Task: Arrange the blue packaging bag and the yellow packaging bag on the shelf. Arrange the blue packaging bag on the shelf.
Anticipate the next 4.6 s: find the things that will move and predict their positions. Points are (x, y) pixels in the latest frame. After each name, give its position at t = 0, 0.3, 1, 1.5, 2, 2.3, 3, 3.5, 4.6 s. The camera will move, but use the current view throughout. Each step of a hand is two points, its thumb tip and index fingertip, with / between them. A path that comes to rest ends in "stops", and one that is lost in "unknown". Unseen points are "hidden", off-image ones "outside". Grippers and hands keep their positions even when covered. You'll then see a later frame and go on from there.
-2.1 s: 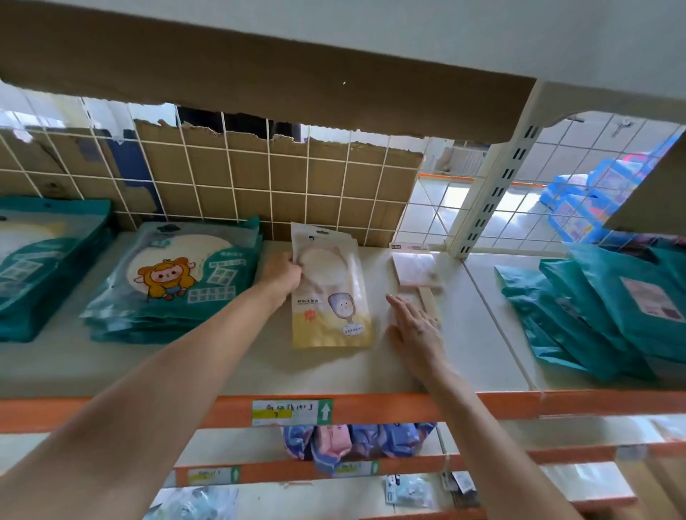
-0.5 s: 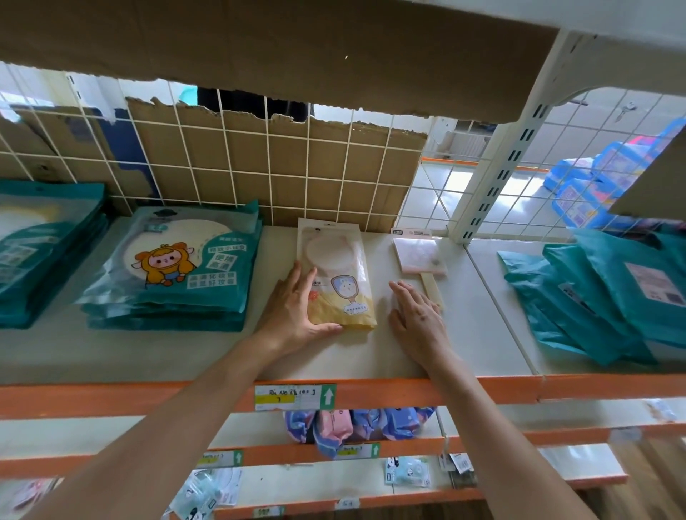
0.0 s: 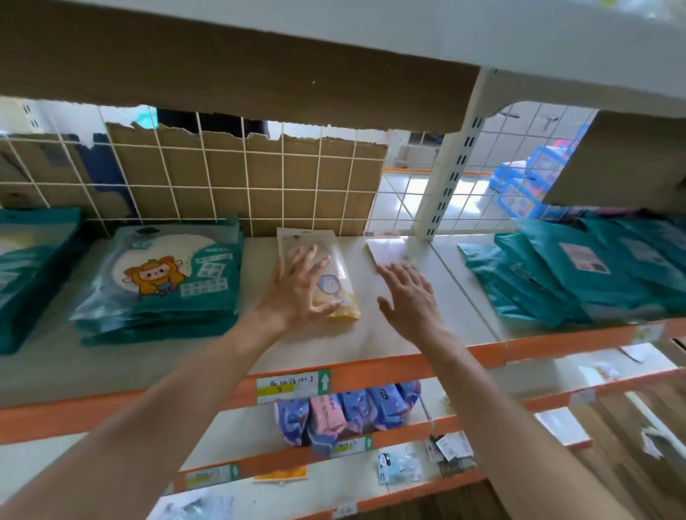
teal bag with white label and dark round mirror: hidden outside outside outside outside outside outside outside (648, 256)
left hand: (343, 302)/(328, 251) (367, 307)/(363, 259) (540, 325)/(524, 280) (605, 296)/(584, 258) (626, 249)/(611, 216) (645, 248)/(622, 219) outside/(659, 223) (672, 245)/(635, 222) (615, 235)/(599, 215)
right hand: (379, 293)/(380, 260) (405, 306)/(409, 266) (583, 328)/(583, 286) (633, 302)/(637, 269) (651, 251)/(655, 225) (669, 247)/(669, 222) outside outside outside

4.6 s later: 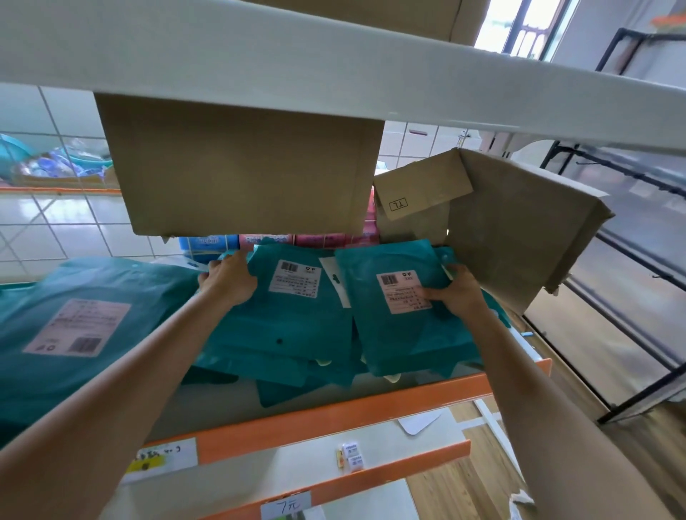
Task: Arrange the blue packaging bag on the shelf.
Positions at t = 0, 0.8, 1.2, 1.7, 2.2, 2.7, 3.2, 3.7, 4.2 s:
teal bag with white label and dark round mirror: (289, 306) (276, 302) (239, 302) (97, 310) outside outside hidden hidden hidden
teal bag with pink label and orange round mirror: (403, 301) (398, 307) (381, 299) (289, 312) (124, 357) outside outside hidden hidden
left hand: (248, 275)/(243, 245) (260, 267)/(257, 262) (233, 243)/(227, 238) (118, 221)/(133, 205) outside outside unknown
right hand: (415, 294)/(443, 266) (424, 289)/(429, 270) (409, 269)/(408, 258) (323, 260)/(329, 254) (173, 289)/(180, 272) outside outside unknown

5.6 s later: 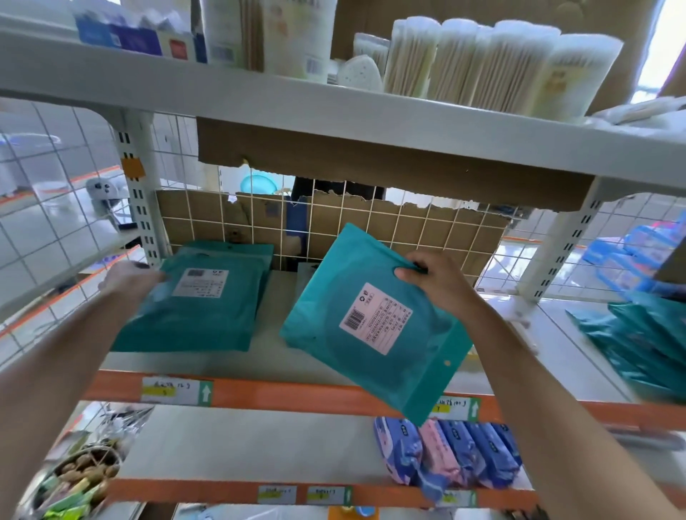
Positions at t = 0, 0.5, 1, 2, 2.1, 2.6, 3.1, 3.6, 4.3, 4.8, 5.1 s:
teal bag with pink label and orange round mirror: (375, 319) (406, 319) (436, 307) (380, 260) (374, 264) (358, 291) (347, 287) (347, 291) stops
left hand: (174, 269)/(155, 266) (347, 355)/(368, 291) (398, 297)/(396, 283) (335, 244)/(338, 247) (331, 246)/(336, 249) (315, 278)/(312, 262) (312, 274)/(314, 260) (340, 310)/(311, 280) (323, 315)/(301, 284) (315, 313)/(301, 277) (281, 325)/(266, 282)
right hand: (391, 268)/(396, 276) (424, 260)/(416, 262) (433, 273)/(424, 261) (421, 319)/(423, 279) (417, 322)/(419, 289) (399, 319)/(403, 296) (377, 304)/(392, 286) (377, 314)/(391, 296) (387, 313)/(397, 297) (369, 316)/(381, 280) (342, 320)/(350, 277)

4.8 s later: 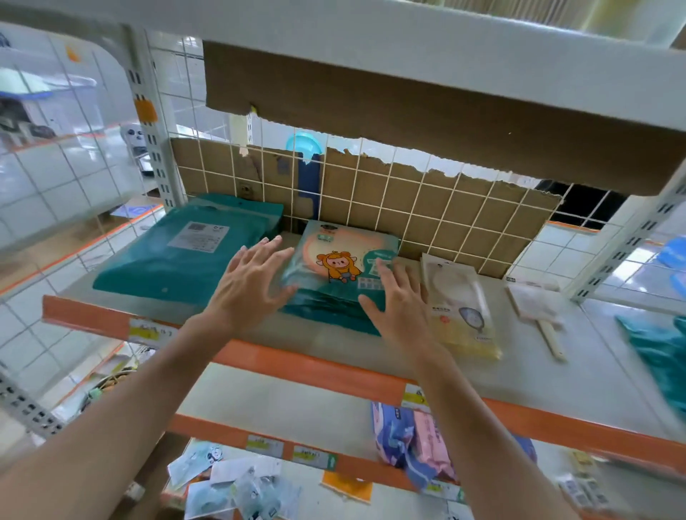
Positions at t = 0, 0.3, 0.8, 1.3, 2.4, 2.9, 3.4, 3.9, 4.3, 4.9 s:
teal bag with white label and dark round mirror: (188, 250) (188, 250) (189, 251) (132, 178) (228, 206) (205, 227) (213, 234) (215, 238) (211, 234) (211, 234)
left hand: (300, 280)/(292, 240) (262, 287)/(254, 241) (186, 303)/(206, 267) (149, 177)/(155, 175) (162, 202)/(169, 189) (151, 200)/(159, 198) (176, 197)/(179, 202) (187, 208)/(181, 193) (236, 264)/(242, 234) (238, 265)/(247, 236)
right hand: (361, 292)/(382, 253) (329, 292)/(345, 246) (253, 269)/(270, 224) (250, 248)/(267, 199) (245, 232)/(248, 223) (288, 239)/(304, 226) (292, 254)/(305, 228) stops

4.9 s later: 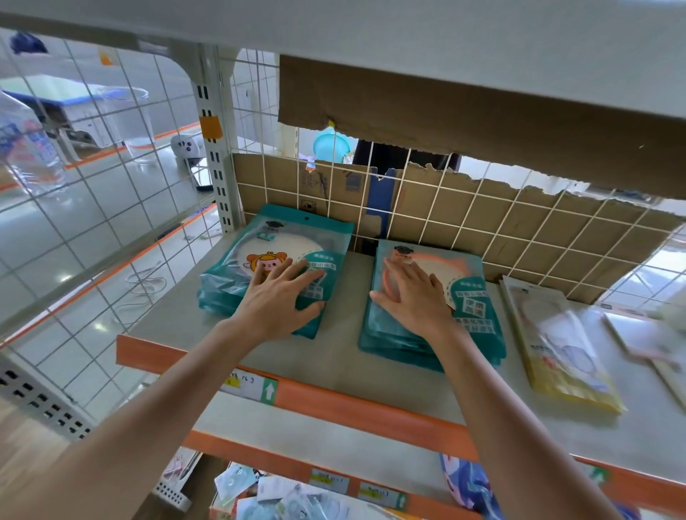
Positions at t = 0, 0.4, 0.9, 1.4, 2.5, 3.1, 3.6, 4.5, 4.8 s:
left hand: (322, 301)/(323, 264) (323, 318)/(316, 264) (271, 312)/(298, 290) (268, 316)/(296, 292) (401, 324)/(406, 281) (634, 460)/(642, 390) outside outside outside
right hand: (370, 289)/(386, 252) (370, 288)/(386, 253) (370, 288)/(387, 251) (371, 289)/(388, 249) (437, 348)/(456, 304) outside outside outside outside

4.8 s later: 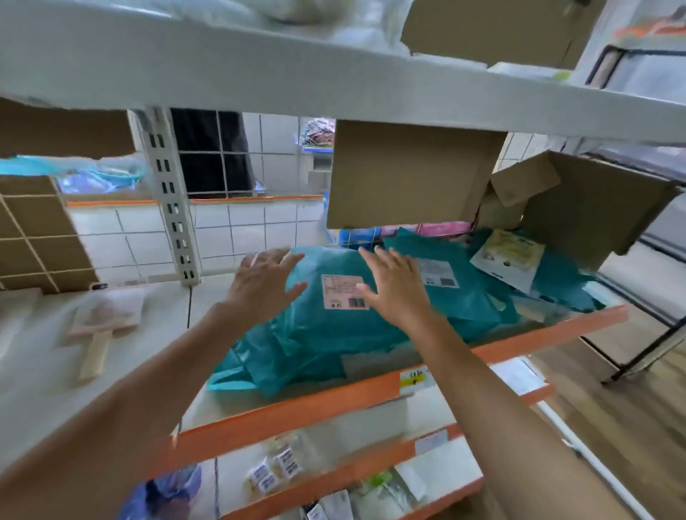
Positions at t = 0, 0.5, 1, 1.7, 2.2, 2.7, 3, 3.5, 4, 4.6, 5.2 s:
teal packaging bag with pink label: (341, 298) (341, 298) (344, 300) (347, 298) (335, 304) (264, 295) (130, 341) outside outside hidden outside
teal packaging bag with white label: (439, 279) (439, 279) (431, 278) (421, 279) (423, 276) (410, 272) (354, 285) (170, 349) outside outside outside
left hand: (307, 278)/(302, 245) (348, 280)/(336, 255) (335, 281)/(297, 269) (317, 283)/(306, 282) (305, 271)/(293, 266) (229, 238)/(232, 219) (112, 262)/(115, 229) outside outside unknown
right hand: (358, 280)/(363, 241) (423, 275)/(426, 248) (449, 270)/(472, 258) (444, 272)/(446, 261) (451, 260)/(445, 250) (429, 229)/(422, 222) (358, 240)/(351, 232) (159, 284)/(154, 259) outside outside outside

